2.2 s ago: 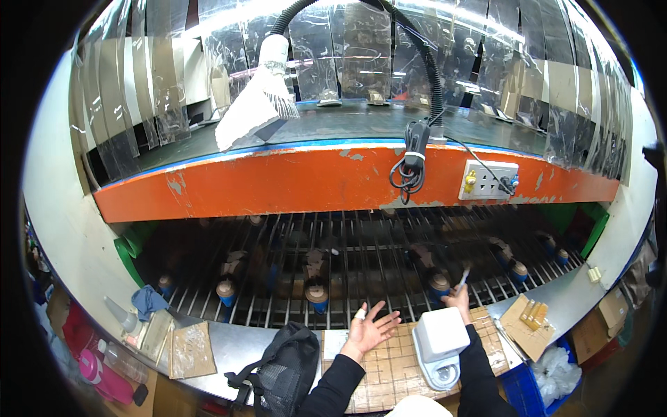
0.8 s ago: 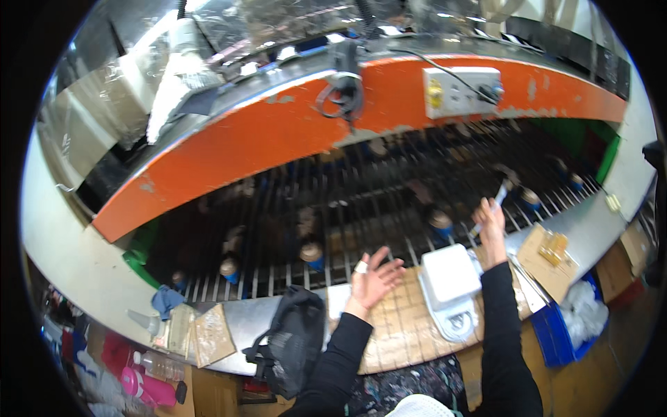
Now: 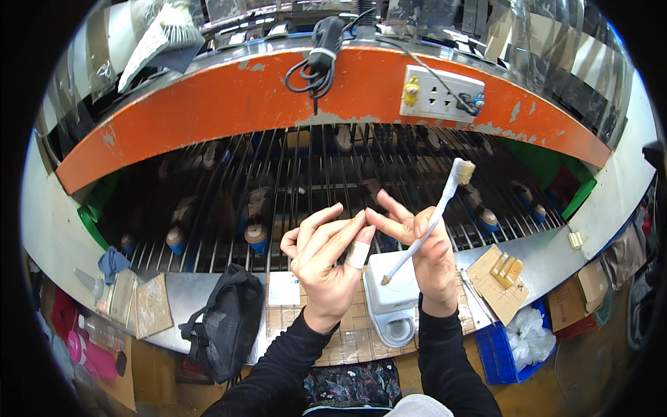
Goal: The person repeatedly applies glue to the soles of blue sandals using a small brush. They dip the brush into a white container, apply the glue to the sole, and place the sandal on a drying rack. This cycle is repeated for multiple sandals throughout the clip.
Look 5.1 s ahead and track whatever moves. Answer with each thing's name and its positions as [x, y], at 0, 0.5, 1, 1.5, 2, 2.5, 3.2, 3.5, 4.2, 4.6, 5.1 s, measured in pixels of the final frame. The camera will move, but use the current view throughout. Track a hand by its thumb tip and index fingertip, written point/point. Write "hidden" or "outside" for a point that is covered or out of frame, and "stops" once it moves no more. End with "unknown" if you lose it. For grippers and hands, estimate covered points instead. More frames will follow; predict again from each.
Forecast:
white toothbrush glue brush: [430, 224] [395, 232] [400, 226] [396, 234] [404, 220] [400, 229] [411, 218] [409, 220] [406, 217] [404, 222] [404, 214]
left hand: [368, 232]/[362, 215] [344, 231]/[342, 225] [336, 221]/[333, 221] [340, 227]/[341, 221] [340, 219]/[338, 216] [340, 227]/[339, 222] [350, 225]/[349, 222] [346, 221]/[345, 218] [352, 226]/[352, 223] [346, 221]/[344, 220] [347, 218]/[345, 215]
right hand: [448, 250]/[415, 235] [360, 283]/[371, 242] [437, 230]/[398, 236] [356, 287]/[369, 238] [432, 231]/[398, 228] [356, 278]/[377, 238] [428, 224]/[402, 225] [382, 262]/[384, 223] [432, 214]/[404, 222] [375, 259]/[376, 229] [422, 220]/[397, 220]

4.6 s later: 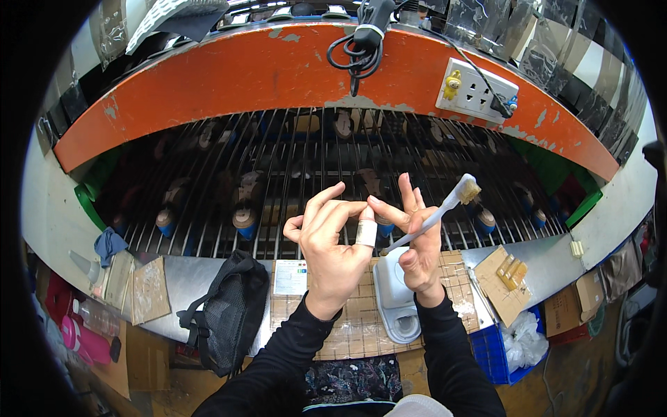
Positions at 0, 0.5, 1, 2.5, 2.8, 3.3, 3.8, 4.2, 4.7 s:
white toothbrush glue brush: [434, 218] [432, 210] [434, 217] [412, 204] [408, 204] [395, 202] [397, 203] [388, 197] [394, 201]
left hand: [370, 213]/[368, 211] [371, 210]/[370, 206] [365, 213]/[364, 212] [412, 238]/[414, 227] [402, 234]/[401, 228] [392, 223]/[390, 219] [399, 230]/[399, 225] [392, 224]/[390, 223] [408, 236]/[408, 230]
right hand: [403, 255]/[402, 224] [452, 217]/[424, 215] [393, 254]/[402, 226] [439, 212]/[407, 210] [420, 216]/[399, 207] [432, 227]/[388, 211] [413, 222]/[394, 209] [403, 224]/[389, 207] [421, 237]/[393, 207]

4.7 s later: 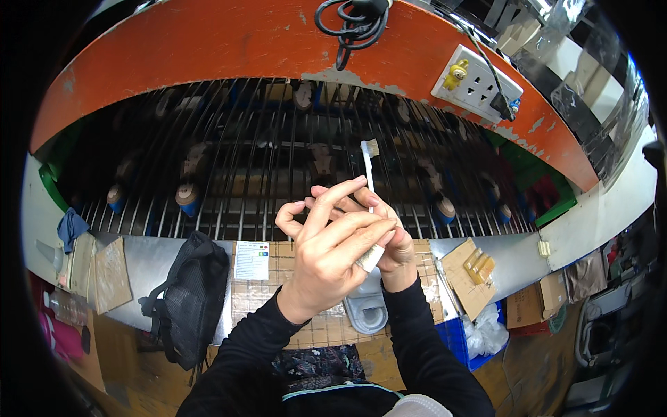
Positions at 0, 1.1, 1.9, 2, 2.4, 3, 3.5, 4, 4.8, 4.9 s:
white toothbrush glue brush: [371, 193] hidden [498, 292] [484, 310] [416, 319] [396, 315] [396, 320] [399, 304] [339, 264] [345, 258]
black-strapped sandal on blue last: [441, 199] [430, 208] [430, 270] [398, 292] [281, 335] [182, 300] [215, 288] [303, 315] [283, 307] [283, 307]
left hand: [384, 234]/[385, 227] [279, 183]/[281, 193] [383, 275]/[368, 244] [380, 314]/[383, 285] [278, 368]/[283, 289] [159, 370]/[140, 275] [219, 322]/[186, 251] [307, 301]/[285, 271] [285, 310]/[287, 313] [285, 309]/[287, 312]
right hand: [399, 237]/[369, 198] [426, 212]/[439, 198] [472, 315]/[484, 300] [451, 344]/[467, 315] [418, 324]/[415, 325] [392, 319]/[396, 318] [400, 318]/[400, 321] [399, 314]/[405, 307] [342, 274]/[346, 261] [345, 269]/[350, 256]

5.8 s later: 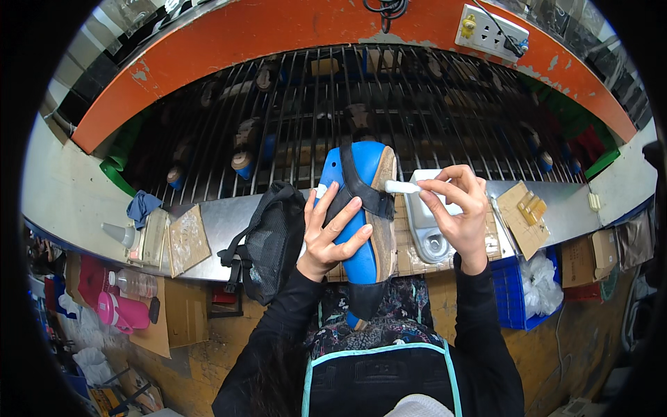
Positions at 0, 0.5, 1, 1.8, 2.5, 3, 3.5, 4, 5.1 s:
white toothbrush glue brush: [419, 189] [415, 201] [418, 226] [405, 226] [408, 211] [414, 205] [411, 207] [409, 228] [407, 227]
black-strapped sandal on blue last: [363, 227] [365, 228] [366, 223] [355, 223] [358, 220] [360, 218] [360, 216] [354, 216] [340, 202]
left hand: [365, 229]/[370, 227] [367, 227]/[373, 221] [368, 219]/[365, 213] [358, 224]/[360, 221] [360, 220]/[364, 217] [362, 217]/[365, 214] [362, 215]/[367, 213] [355, 211]/[358, 208] [348, 196]/[327, 185]
right hand: [421, 196]/[422, 184] [421, 207]/[420, 196] [423, 220]/[419, 207] [406, 233]/[407, 221] [411, 221]/[414, 207] [418, 214]/[418, 201] [416, 214]/[417, 200] [409, 232]/[410, 220] [410, 237]/[408, 229]

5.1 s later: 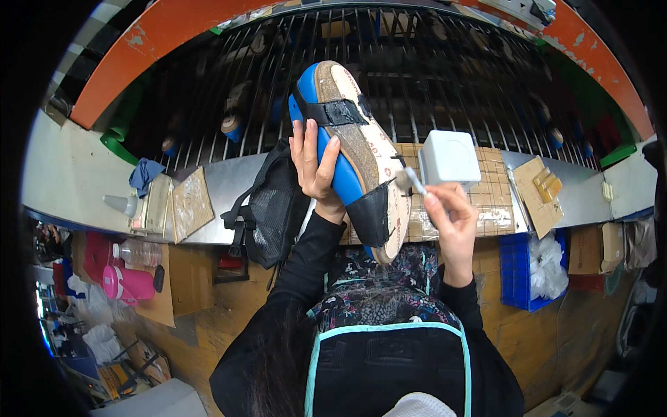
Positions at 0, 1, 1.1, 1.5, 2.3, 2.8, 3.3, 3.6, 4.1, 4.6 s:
white toothbrush glue brush: [421, 189] [414, 199] [415, 201] [417, 209] [415, 223] [414, 204] [421, 204] [421, 188] [410, 164] [411, 182]
black-strapped sandal on blue last: [350, 158] [349, 159] [351, 160] [357, 161] [355, 168] [360, 165] [365, 162] [377, 162] [380, 161] [385, 200]
left hand: [359, 153]/[336, 139] [354, 152]/[347, 142] [355, 152]/[348, 140] [358, 150]/[348, 127] [347, 155]/[339, 127] unknown
right hand: [425, 200]/[422, 191] [413, 203]/[413, 192] [413, 205]/[413, 194] [414, 215]/[417, 202] [414, 224]/[413, 214] [416, 209]/[419, 196] [416, 206]/[419, 191] [418, 191]/[420, 177] [409, 171]/[409, 155] [409, 187]/[409, 174]

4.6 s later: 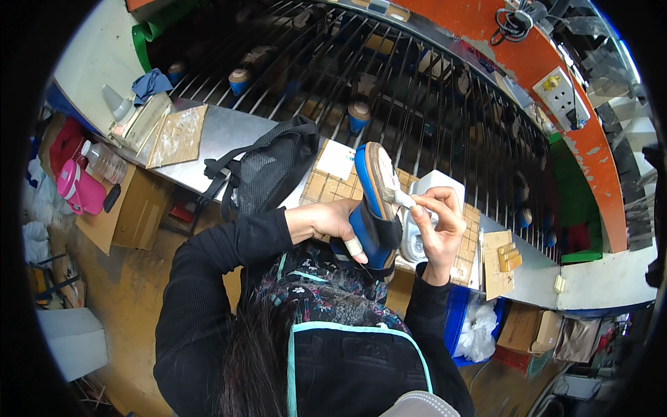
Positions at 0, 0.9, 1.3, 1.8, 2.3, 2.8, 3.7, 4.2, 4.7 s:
white toothbrush glue brush: [413, 204] [436, 261] [435, 260] [439, 231] [410, 204] [412, 192] [397, 226] [401, 210] [395, 233]
black-strapped sandal on blue last: [375, 212] [354, 205] [312, 178] [370, 207] [370, 211] [367, 209] [364, 214] [360, 213] [362, 199]
left hand: [359, 262]/[379, 230] [342, 210]/[356, 181] [283, 125]/[364, 157] [360, 180]/[377, 189] [370, 217]/[371, 198] [366, 209]/[369, 198] [360, 183]/[373, 190] [359, 193]/[365, 194] [363, 177]/[368, 177]
right hand: [409, 208]/[414, 196] [435, 265]/[437, 265] [436, 260]/[436, 263] [437, 238]/[442, 234] [408, 210]/[416, 200] [413, 197]/[417, 188] [398, 231]/[402, 222] [401, 217]/[408, 207] [393, 239]/[398, 228]

